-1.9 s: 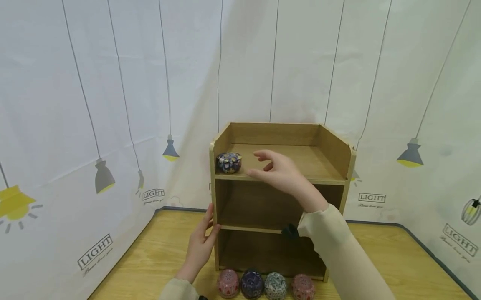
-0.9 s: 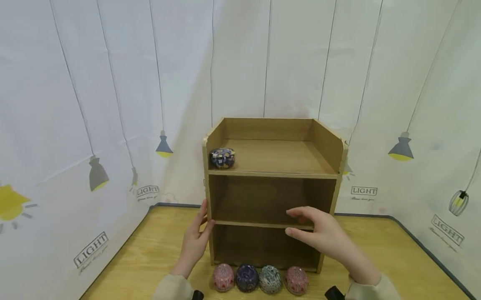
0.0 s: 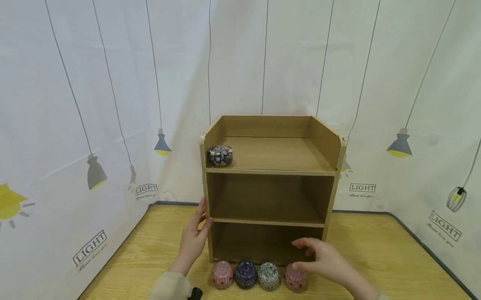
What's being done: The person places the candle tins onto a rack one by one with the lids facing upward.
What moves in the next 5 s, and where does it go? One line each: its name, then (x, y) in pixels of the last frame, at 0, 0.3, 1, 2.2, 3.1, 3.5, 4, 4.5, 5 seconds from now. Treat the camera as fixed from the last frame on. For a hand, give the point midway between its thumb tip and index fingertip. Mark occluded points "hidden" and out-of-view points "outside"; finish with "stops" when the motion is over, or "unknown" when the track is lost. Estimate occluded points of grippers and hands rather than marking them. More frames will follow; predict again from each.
pink candle tin with red hearts: (295, 277) (295, 277) (295, 277) (296, 277) (295, 275) (296, 276) (297, 272) (298, 268) (299, 266)
right hand: (290, 248) (292, 253) (293, 260) (291, 266) (289, 266) (289, 267) (292, 265) (293, 261) (293, 260)

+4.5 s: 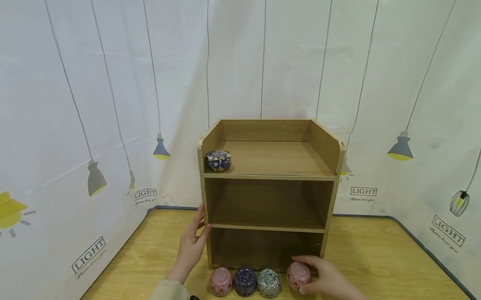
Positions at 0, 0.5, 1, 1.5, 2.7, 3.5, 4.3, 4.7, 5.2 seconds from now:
pink candle tin with red hearts: (298, 275) (299, 273) (299, 271) (297, 271) (300, 271) (303, 268) stops

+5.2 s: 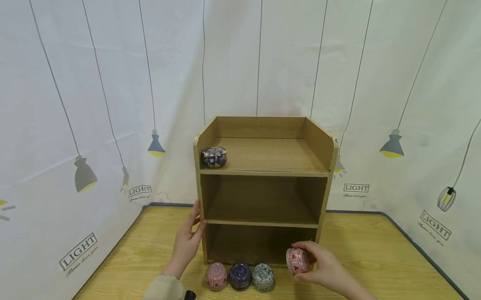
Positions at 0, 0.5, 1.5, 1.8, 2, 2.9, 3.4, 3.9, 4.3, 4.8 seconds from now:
pink candle tin with red hearts: (298, 261) (298, 258) (299, 259) (300, 259) (300, 259) (302, 256) (302, 253) stops
right hand: (291, 256) (292, 253) (292, 252) (292, 251) (292, 252) (294, 250) (296, 247) (297, 248) (298, 248) (301, 247)

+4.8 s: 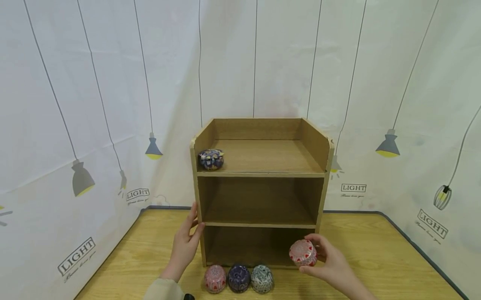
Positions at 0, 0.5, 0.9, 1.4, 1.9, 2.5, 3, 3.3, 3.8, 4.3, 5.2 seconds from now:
pink candle tin with red hearts: (303, 253) (304, 252) (304, 250) (307, 246) (307, 243) (307, 241) (307, 239) (308, 236) (309, 230) (309, 227) (306, 217)
right hand: (299, 247) (298, 244) (299, 242) (302, 240) (302, 237) (301, 236) (302, 232) (303, 230) (304, 225) (303, 221) (302, 212)

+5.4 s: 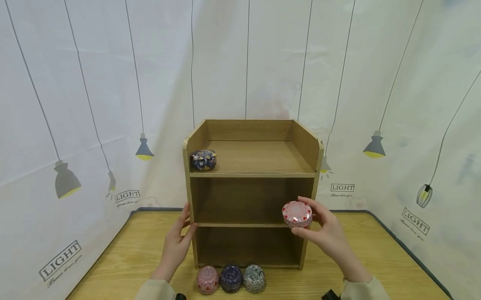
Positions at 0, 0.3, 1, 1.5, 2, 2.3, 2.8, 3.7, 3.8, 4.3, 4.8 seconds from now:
pink candle tin with red hearts: (297, 214) (296, 211) (294, 204) (291, 197) (291, 192) (290, 187) (284, 181) (270, 164) (266, 162) (260, 158) (255, 153)
right hand: (293, 210) (292, 207) (290, 201) (288, 194) (287, 189) (287, 185) (281, 178) (267, 163) (264, 161) (258, 156) (253, 152)

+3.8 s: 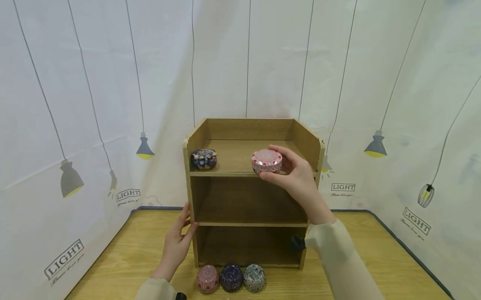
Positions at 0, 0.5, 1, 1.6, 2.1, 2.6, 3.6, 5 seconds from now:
pink candle tin with red hearts: (267, 162) (261, 157) (255, 153) (250, 149) (244, 146) (239, 146) (233, 149) (230, 154)
right hand: (265, 161) (259, 155) (254, 151) (249, 148) (243, 145) (238, 145) (233, 146) (229, 150)

